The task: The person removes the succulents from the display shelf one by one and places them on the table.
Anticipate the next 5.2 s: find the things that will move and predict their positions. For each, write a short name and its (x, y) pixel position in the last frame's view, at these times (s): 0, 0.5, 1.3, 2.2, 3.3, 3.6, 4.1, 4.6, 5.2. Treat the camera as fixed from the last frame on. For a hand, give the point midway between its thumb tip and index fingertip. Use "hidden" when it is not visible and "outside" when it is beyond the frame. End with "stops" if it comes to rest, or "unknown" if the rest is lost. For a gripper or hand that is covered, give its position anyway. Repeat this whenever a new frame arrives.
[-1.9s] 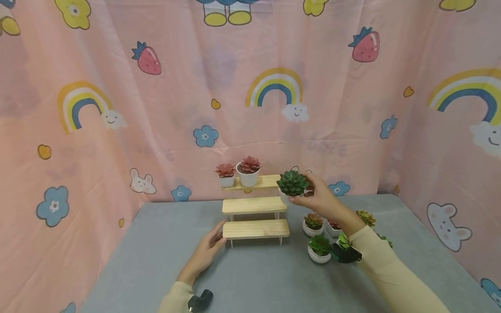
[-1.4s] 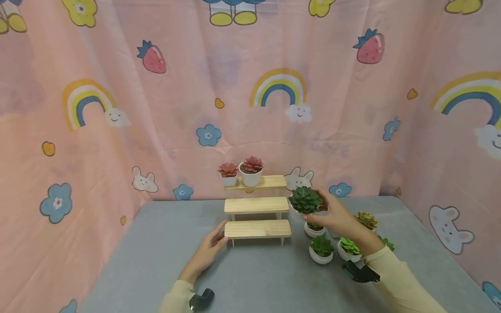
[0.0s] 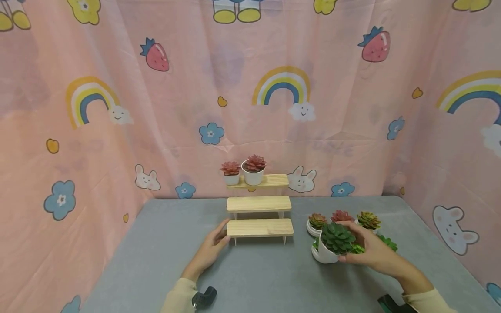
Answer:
dark green succulent in white pot: (335, 243) (339, 249) (337, 274) (337, 277) stops
right hand: (341, 234) (344, 240) (342, 264) (340, 269) (352, 259) (350, 252) (345, 242) (344, 238) (342, 231)

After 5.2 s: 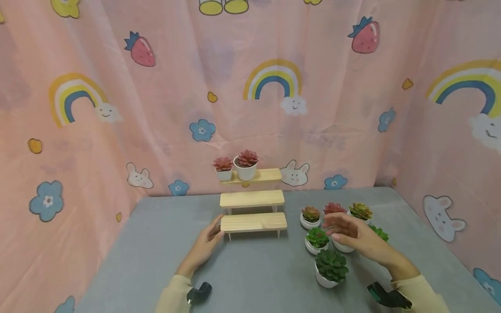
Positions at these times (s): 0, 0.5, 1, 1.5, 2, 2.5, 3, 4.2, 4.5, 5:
red succulent in round white pot: (246, 164) (246, 164) (246, 164) (246, 164) (246, 164) (246, 165) (247, 165) (262, 166) (269, 165) (282, 173)
right hand: (334, 223) (316, 202) (299, 186) (281, 175) (267, 163) (257, 160) (254, 162) (271, 161) (278, 162) (290, 171)

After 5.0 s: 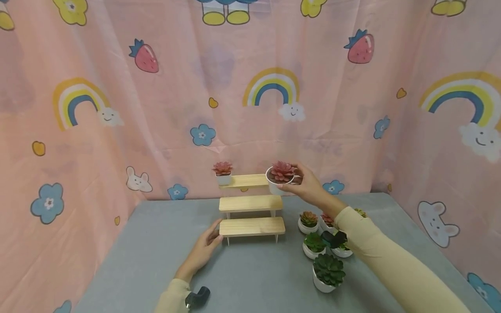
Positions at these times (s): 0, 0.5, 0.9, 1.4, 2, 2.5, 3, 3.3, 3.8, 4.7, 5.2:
red succulent in round white pot: (280, 177) (293, 185) (312, 198) (332, 212) (348, 224) (361, 233) (366, 246) (365, 257) (366, 267) (364, 272) (364, 272)
right hand: (288, 175) (301, 183) (319, 195) (338, 207) (354, 219) (368, 227) (373, 242) (371, 251) (374, 259) (372, 265) (370, 267)

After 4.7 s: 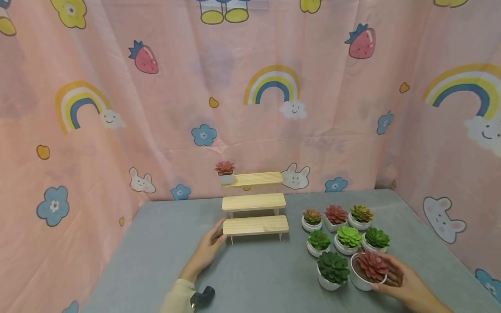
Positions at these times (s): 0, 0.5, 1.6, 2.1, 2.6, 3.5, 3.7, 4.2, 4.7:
right hand: (377, 263) (375, 265) (377, 260) (376, 230) (339, 205) (295, 189) (286, 187) (266, 182) (250, 172)

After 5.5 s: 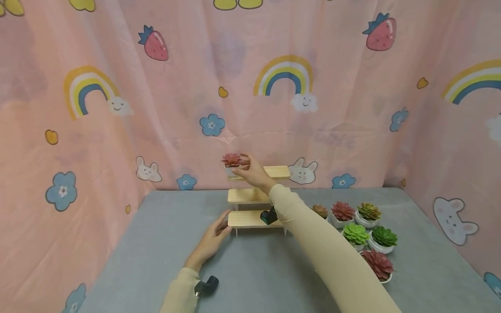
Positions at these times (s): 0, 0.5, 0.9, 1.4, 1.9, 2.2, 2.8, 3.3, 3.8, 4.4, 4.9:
pink succulent in square white pot: (233, 164) (234, 164) (234, 166) (236, 166) (245, 167) (253, 166) (268, 171) (290, 175) (318, 182) (338, 195) (346, 204)
right hand: (244, 161) (240, 162) (242, 165) (245, 165) (253, 166) (261, 165) (276, 172) (296, 174) (324, 180) (344, 194) (352, 201)

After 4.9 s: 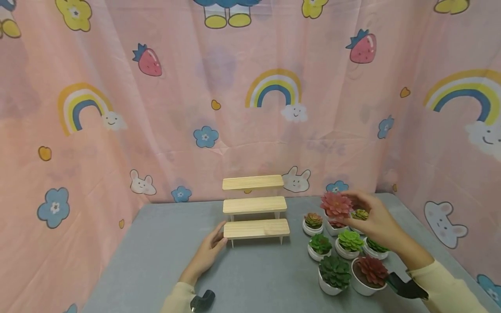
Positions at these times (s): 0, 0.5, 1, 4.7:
pink succulent in square white pot: (337, 209) (349, 211) (364, 218) hidden
right hand: (342, 205) (355, 207) (371, 214) unknown

